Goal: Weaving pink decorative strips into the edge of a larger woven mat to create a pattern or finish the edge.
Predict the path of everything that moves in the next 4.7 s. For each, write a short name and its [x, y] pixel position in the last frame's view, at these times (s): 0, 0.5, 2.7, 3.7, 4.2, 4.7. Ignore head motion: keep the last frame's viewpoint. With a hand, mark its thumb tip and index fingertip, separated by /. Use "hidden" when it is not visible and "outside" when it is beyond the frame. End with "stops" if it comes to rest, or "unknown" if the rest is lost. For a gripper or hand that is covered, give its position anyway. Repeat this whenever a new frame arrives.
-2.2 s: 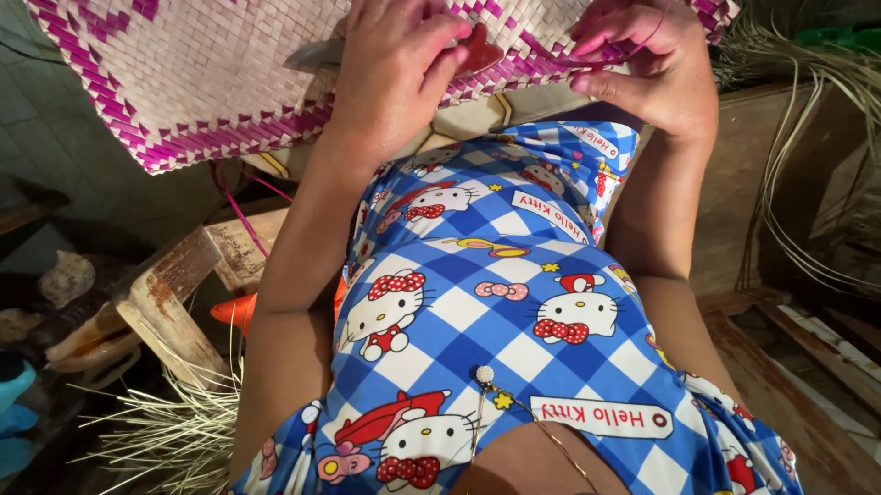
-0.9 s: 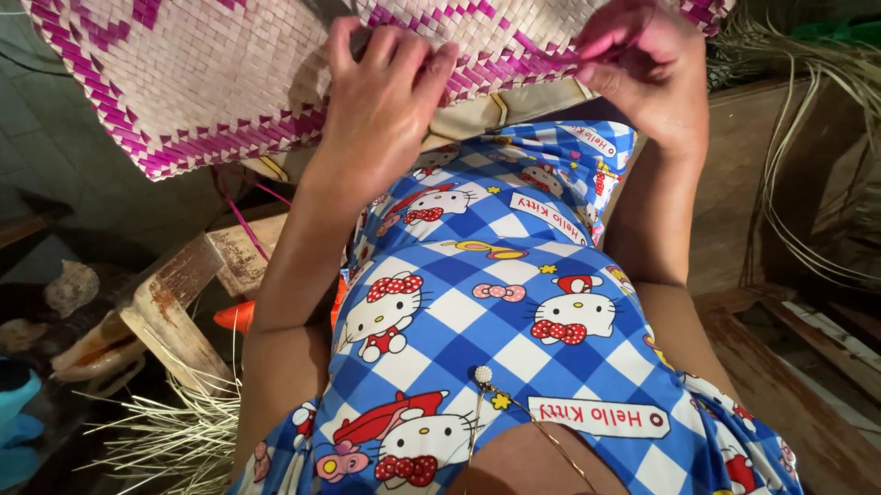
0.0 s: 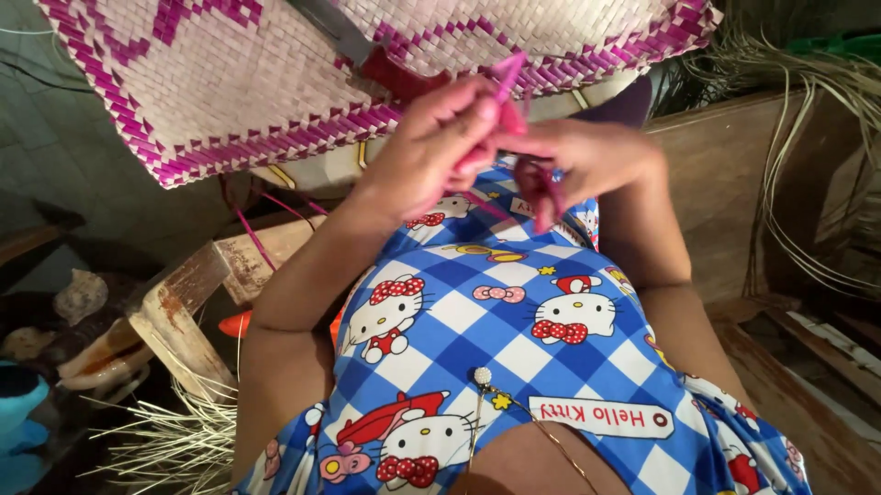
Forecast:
pink strip: [502, 96] [555, 142] [506, 227] [499, 228] [487, 225] [465, 228]
metal needle: hidden hidden [464, 35] [499, 76] [429, 89] [457, 60]
left hand: [480, 106]/[510, 122] [520, 121]/[541, 133] [447, 53]/[439, 58] [458, 91]/[461, 98] [395, 105]/[412, 107] [434, 83]/[435, 86]
right hand: [541, 222]/[480, 130] [567, 94]/[603, 48] [552, 12]/[557, 32] [535, 43]/[527, 62] [507, 52]/[499, 64] [454, 152]/[447, 123]

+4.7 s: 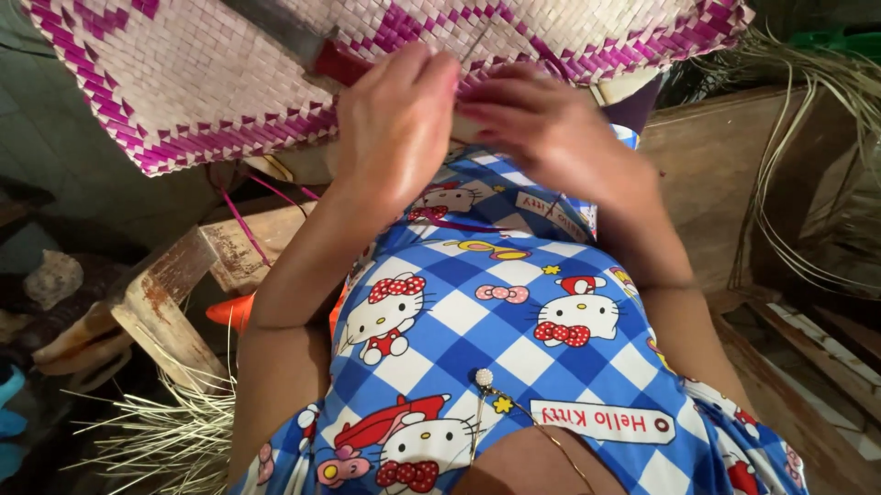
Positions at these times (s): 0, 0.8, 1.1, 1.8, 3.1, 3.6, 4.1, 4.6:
woven mat with pink pattern: [358, 28] [358, 28] [358, 28] [358, 28] hidden [386, 23] [366, 13] [373, 13]
pink strip: [475, 227] [515, 230] [513, 229] [514, 231] [500, 237] [497, 238] [485, 232] [495, 233]
metal needle: [475, 44] [493, 40] [493, 40] [493, 40] [486, 43] [498, 42] [488, 41] [489, 42]
left hand: [448, 68]/[449, 72] [458, 85]/[477, 67] [464, 90]/[484, 77] [468, 96]/[483, 76] [450, 86]/[463, 88] [461, 77]/[467, 84] [463, 90]/[460, 89] [462, 86]/[464, 87]
right hand: [466, 144]/[460, 113] [585, 29]/[582, 19] [582, 24]/[580, 17] [546, 17]/[525, 9] unknown

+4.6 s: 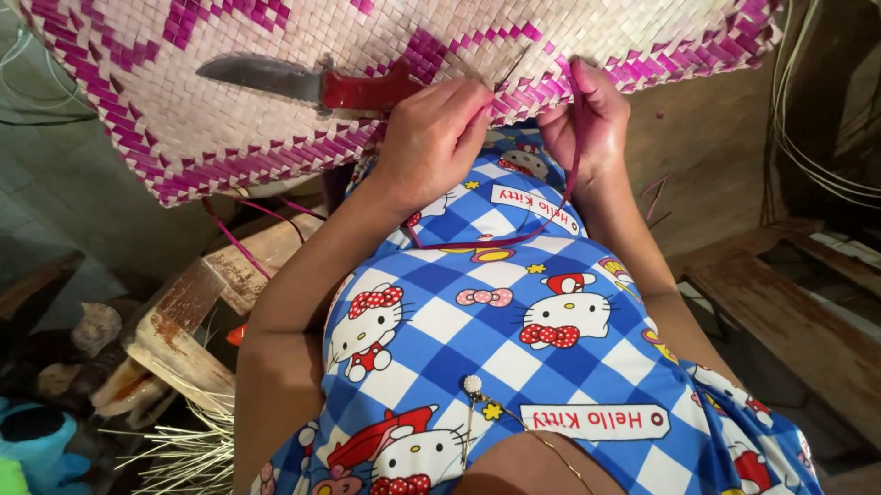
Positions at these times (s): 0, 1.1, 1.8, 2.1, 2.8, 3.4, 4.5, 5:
woven mat with pink pattern: [385, 44] [386, 39] [384, 40] [401, 38] [404, 44] [399, 40] [397, 41] [404, 43]
pink strip: [523, 239] [524, 230] [522, 230] [533, 233] [540, 236] [542, 241] [536, 236] [544, 232]
metal needle: [512, 69] [512, 63] [516, 61] [517, 66] [520, 65] [522, 65] [534, 53] [537, 55]
left hand: [487, 108]/[490, 109] [485, 100]/[484, 114] [497, 99]/[494, 106] [500, 116]/[495, 96] [495, 96]/[496, 106] [503, 99]/[498, 102] [510, 86]/[513, 73] [514, 93]/[520, 69]
right hand: [570, 73]/[574, 78] [571, 76]/[567, 83] [573, 62]/[561, 72] [576, 65]/[567, 74] [572, 74]/[561, 75] [572, 78]/[563, 80] [592, 80]/[592, 93] [640, 130]/[626, 132]

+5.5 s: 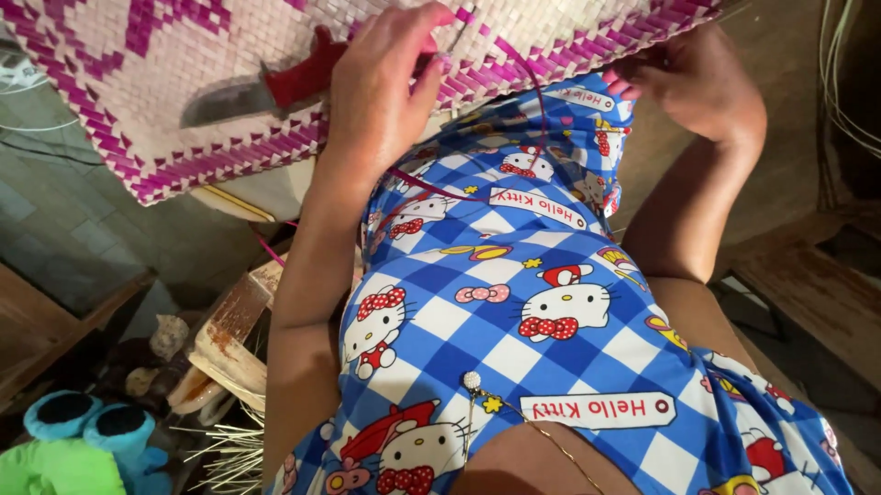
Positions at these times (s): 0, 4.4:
woven mat with pink pattern: [330, 34] outside
pink strip: [489, 201] [435, 97]
left hand: [436, 57]/[443, 24] outside
right hand: [626, 70]/[612, 64] [578, 55]/[577, 52]

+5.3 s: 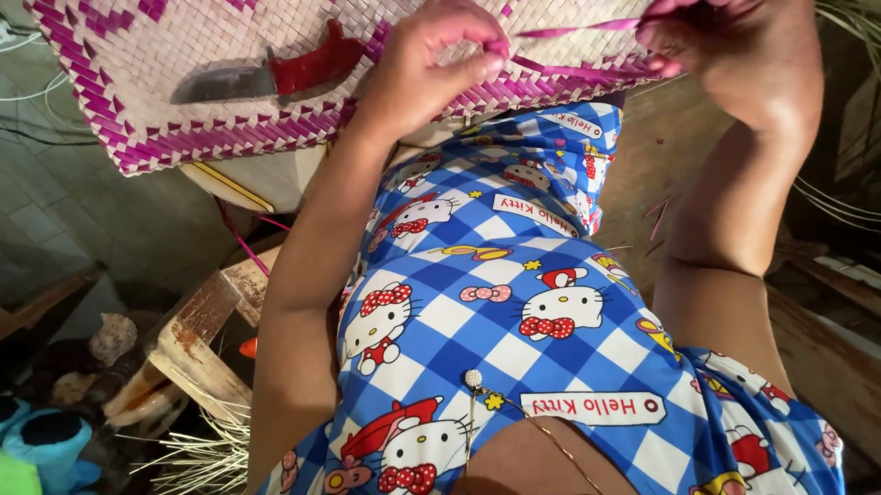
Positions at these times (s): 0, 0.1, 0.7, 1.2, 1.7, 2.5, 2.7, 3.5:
pink strip: [578, 29] [578, 18] [566, 42] [556, 40] [534, 28] [561, 66] [537, 61] [456, 134]
left hand: [504, 65]/[504, 61] [498, 54]/[499, 50] [479, 5]/outside [472, 26]/[481, 7] outside [550, 71]/[559, 44] [503, 23]/[510, 19] [455, 50]/[448, 30]
right hand: [641, 21]/[658, 18] [663, 23]/[654, 19] [649, 83]/[638, 104] [548, 60]/[540, 37] [622, 91]/[603, 99] [570, 61]/[570, 80] [568, 93]/[573, 106] [446, 53]/[448, 34]

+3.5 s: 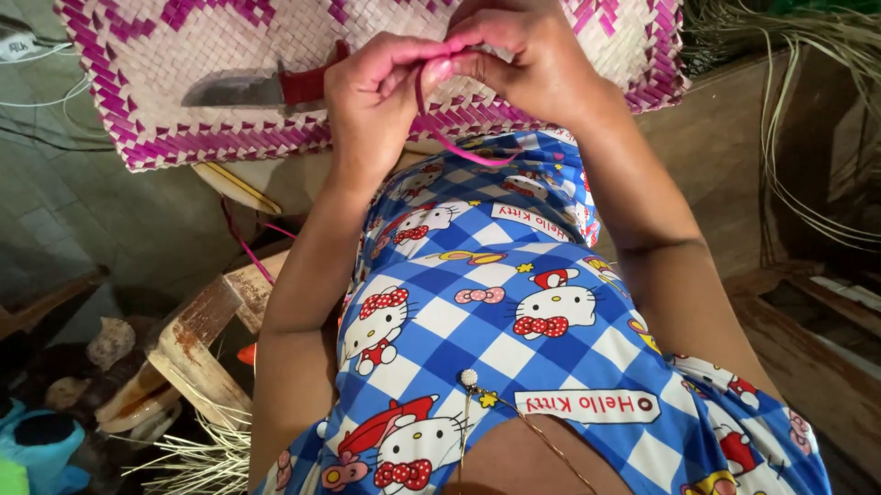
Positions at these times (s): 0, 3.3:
pink strip: [447, 142] [455, 208]
left hand: [447, 65]/[440, 46] [385, 125]/[445, 89]
right hand: [439, 67]/[440, 50] [514, 41]/[517, 37]

